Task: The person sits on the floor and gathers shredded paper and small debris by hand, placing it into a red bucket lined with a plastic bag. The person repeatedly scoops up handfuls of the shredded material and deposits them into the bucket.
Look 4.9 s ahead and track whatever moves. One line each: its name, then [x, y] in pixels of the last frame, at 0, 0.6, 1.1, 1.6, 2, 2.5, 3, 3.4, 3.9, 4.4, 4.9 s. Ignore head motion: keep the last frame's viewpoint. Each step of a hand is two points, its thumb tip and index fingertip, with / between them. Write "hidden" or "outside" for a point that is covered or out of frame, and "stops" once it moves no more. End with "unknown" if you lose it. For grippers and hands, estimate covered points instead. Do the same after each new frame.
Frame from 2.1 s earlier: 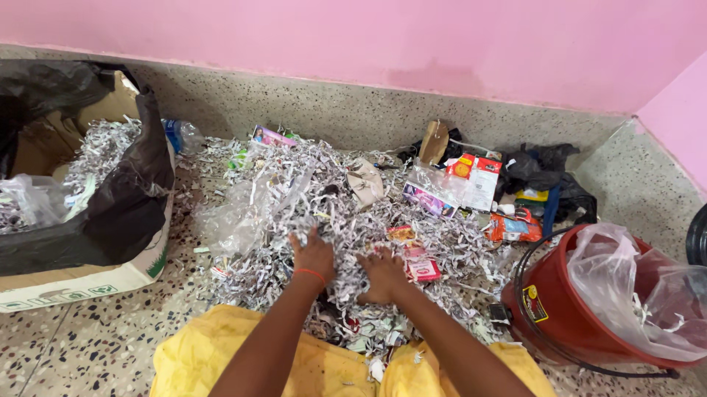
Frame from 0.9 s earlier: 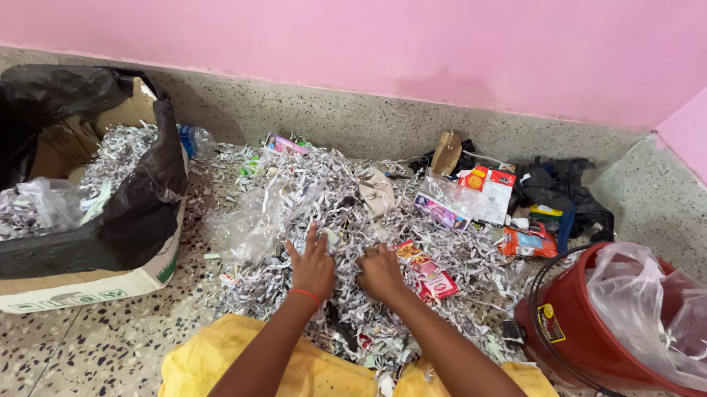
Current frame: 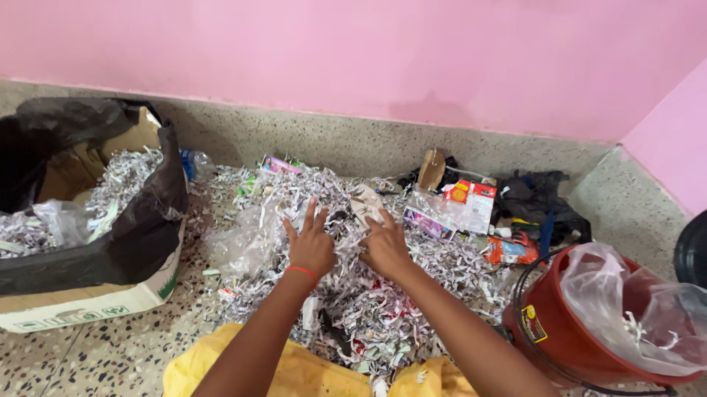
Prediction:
clump of shredded paper: [348, 248] [382, 206] [405, 166] [466, 102] [446, 172] [452, 187] [482, 191] [611, 176] outside outside [697, 299]
left hand: [326, 251]/[324, 252] [359, 188]/[356, 185] [385, 139]/[384, 140] [449, 49]/[448, 44] [436, 135]/[431, 136] [437, 174]/[430, 173] [469, 167]/[461, 168] [589, 128]/[579, 128] outside outside [693, 253]/[681, 242]
right hand: [363, 261]/[361, 249] [397, 203]/[399, 187] [424, 165]/[428, 148] [482, 75]/[494, 58] [464, 152]/[470, 136] [455, 185]/[457, 162] [488, 186]/[492, 181] [619, 155]/[618, 137] outside outside outside

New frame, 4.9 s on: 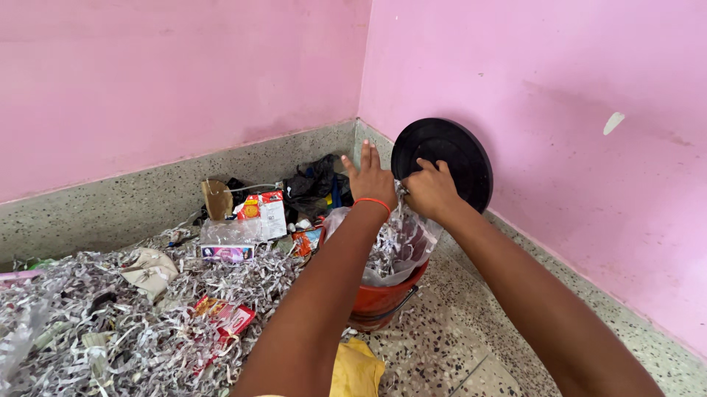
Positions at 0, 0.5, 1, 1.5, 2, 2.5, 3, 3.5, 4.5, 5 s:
clump of shredded paper: [395, 223] [397, 229] [388, 247] stops
left hand: [388, 190]/[381, 184] [386, 189]/[380, 187] [395, 182]/[389, 160] [378, 185]/[373, 157] [323, 193]/[311, 159] [243, 213]/[228, 182] [154, 279]/[129, 251] [139, 349]/[114, 324] [145, 378]/[147, 379] [150, 390]/[139, 377]
right hand: [410, 198]/[408, 190] [409, 197]/[405, 188] [400, 183]/[401, 161] [380, 187]/[385, 158] [337, 195]/[341, 165] [278, 219]/[280, 188] [214, 265]/[213, 234] [191, 328]/[199, 288] [184, 369]/[182, 356] [182, 379]/[176, 347]

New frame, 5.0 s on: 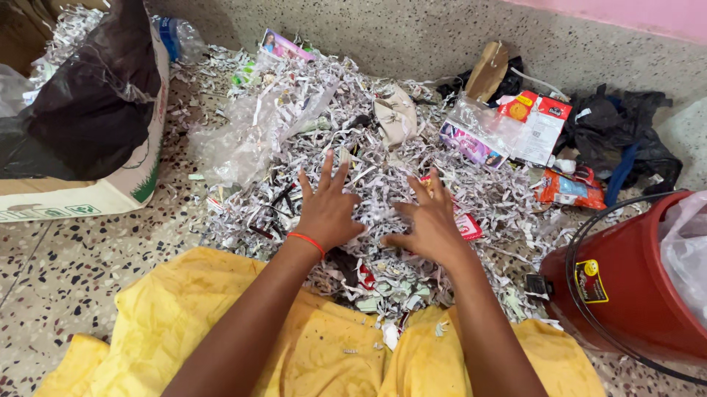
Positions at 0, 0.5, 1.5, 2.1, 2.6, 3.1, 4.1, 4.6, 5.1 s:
clump of shredded paper: [376, 221] [373, 214] [427, 172] [503, 137] [567, 115] [695, 147] outside outside outside
left hand: [361, 231]/[356, 211] [345, 215]/[343, 213] [390, 150]/[387, 147] [467, 112]/[457, 117] [544, 88]/[519, 90] [671, 91]/[648, 81] outside outside outside
right hand: [387, 241]/[393, 207] [389, 234]/[390, 213] [452, 194]/[452, 169] [519, 171]/[522, 144] [584, 138]/[588, 88] outside outside outside outside

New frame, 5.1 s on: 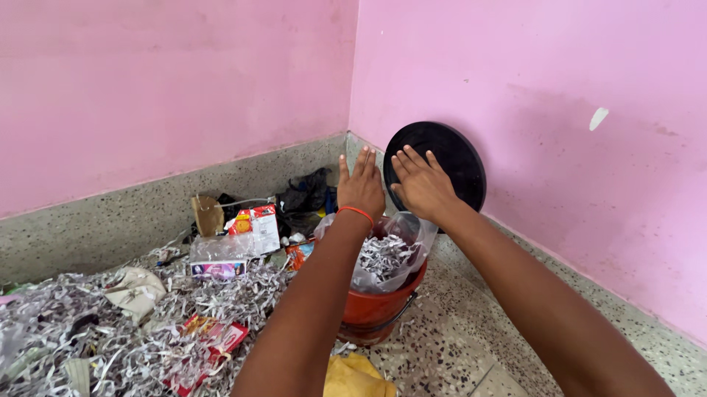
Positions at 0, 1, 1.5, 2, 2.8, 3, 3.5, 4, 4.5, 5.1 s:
red and yellow food packet: [215, 336] [215, 336] [215, 336] [215, 336] [182, 328] [203, 328] [242, 150] [255, 215] stops
left hand: [380, 186]/[374, 166] [293, 206]/[280, 177] [165, 277]/[149, 251] [139, 375]/[122, 351] [131, 362]/[115, 341] [124, 362]/[108, 341] [121, 374]/[107, 352] [129, 393]/[109, 371] outside/[139, 376] outside
right hand: [393, 187]/[396, 157] [315, 206]/[321, 169] [221, 271]/[223, 233] [181, 364]/[176, 323] [190, 319]/[186, 312] [197, 314]/[192, 303] [244, 231]/[271, 210] [190, 369]/[188, 333] outside/[192, 351] [200, 376]/[200, 366]

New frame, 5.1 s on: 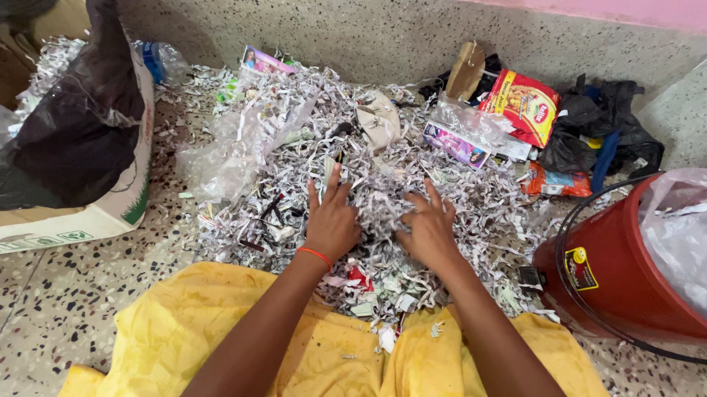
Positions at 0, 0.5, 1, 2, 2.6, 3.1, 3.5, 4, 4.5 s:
clump of shredded paper: [379, 215] [374, 221] [388, 197] [482, 133] [580, 112] outside outside outside outside
long black strip: hidden hidden hidden [436, 232] [485, 248] [589, 256] outside outside outside
left hand: [350, 227]/[348, 225] [349, 234]/[350, 222] [355, 200]/[353, 205] [439, 117]/[431, 127] [523, 91]/[512, 95] outside outside outside outside
right hand: [400, 237]/[402, 228] [385, 248]/[391, 219] [414, 221]/[415, 206] [509, 157]/[503, 125] [608, 133]/[620, 37] outside unknown

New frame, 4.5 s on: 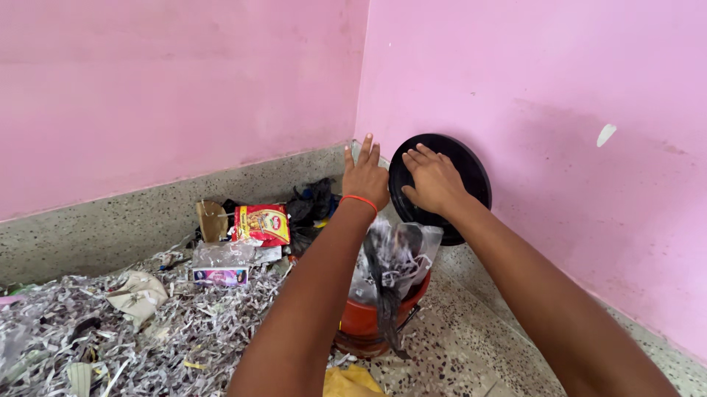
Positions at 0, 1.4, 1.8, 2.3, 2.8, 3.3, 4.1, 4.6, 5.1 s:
clump of shredded paper: hidden hidden hidden hidden hidden [242, 326] [243, 315] [180, 330] [153, 351]
long black strip: [384, 298] [391, 264] [386, 287] stops
clear plastic packet with purple label: [222, 268] [222, 268] [222, 268] [222, 268] [222, 268] [222, 268] [222, 268] [193, 279] [189, 295]
left hand: [382, 186]/[377, 183] [361, 227]/[357, 198] [370, 222]/[361, 193] [353, 220]/[344, 189] [278, 236]/[266, 202] [185, 279]/[163, 249] [159, 349]/[140, 327] [125, 366]/[118, 342] outside/[144, 374]
right hand: [405, 191]/[407, 155] [399, 229]/[395, 231] [375, 226]/[380, 193] [356, 228]/[363, 194] [302, 239]/[305, 202] [236, 271]/[235, 234] [255, 315]/[273, 277] [194, 371]/[182, 338] outside

